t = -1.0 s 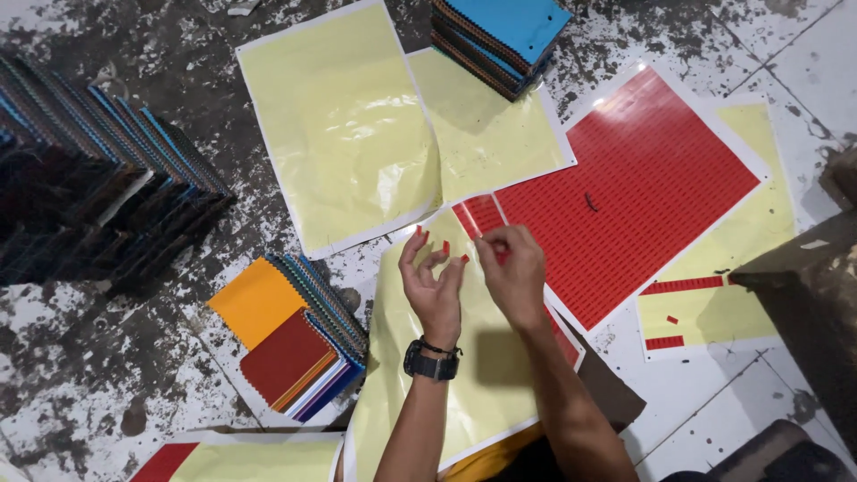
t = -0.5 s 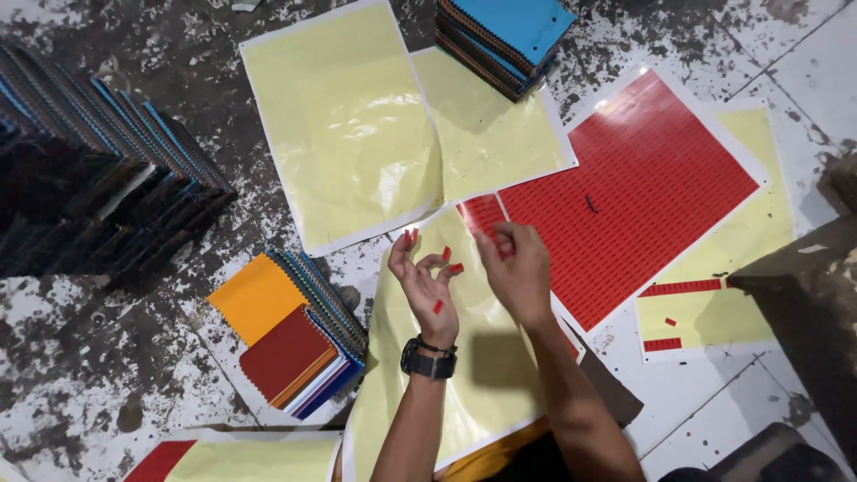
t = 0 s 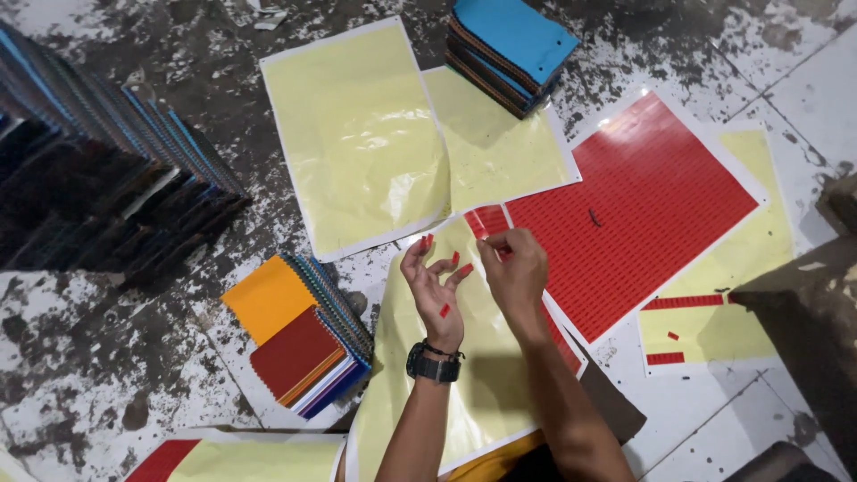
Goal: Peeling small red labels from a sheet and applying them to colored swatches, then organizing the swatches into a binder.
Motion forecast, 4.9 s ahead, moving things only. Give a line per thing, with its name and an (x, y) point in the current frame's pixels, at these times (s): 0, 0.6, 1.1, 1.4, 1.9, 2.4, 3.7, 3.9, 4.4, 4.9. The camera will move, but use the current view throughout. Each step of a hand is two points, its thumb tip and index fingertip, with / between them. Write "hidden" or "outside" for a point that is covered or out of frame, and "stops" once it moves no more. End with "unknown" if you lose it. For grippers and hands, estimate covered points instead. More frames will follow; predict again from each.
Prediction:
small red label: (465, 270) (349, 305) (277, 353) (245, 301) (241, 289) (236, 289) hidden hidden hidden hidden
small red label: (455, 258) (314, 275) (217, 333) hidden hidden hidden (230, 300) (231, 295) (254, 281) (227, 299)
small red label: (445, 311) (347, 372) hidden hidden hidden hidden hidden hidden hidden hidden
orange fabric swatch: (268, 299) (268, 299) (268, 299) (268, 299) (268, 299) (260, 306) (268, 316) (271, 315) (288, 305) (264, 319)
left hand: (420, 265)/(421, 242) (308, 316)/(347, 298) (219, 374)/(269, 348) (196, 362)/(199, 340) (220, 327)/(224, 315) (227, 321)/(229, 305) (222, 331)/(208, 299) (215, 338)/(205, 311) (222, 311)/(229, 301) (206, 329)/(191, 313)
right hand: (482, 247)/(487, 244) (396, 303)/(393, 287) (296, 347)/(289, 346) (255, 301)/(257, 296) (249, 287)/(249, 286) (249, 284)/(232, 269) (240, 299)/(242, 297) (238, 298)/(242, 295) (258, 288)/(260, 272) (236, 296)/(231, 291)

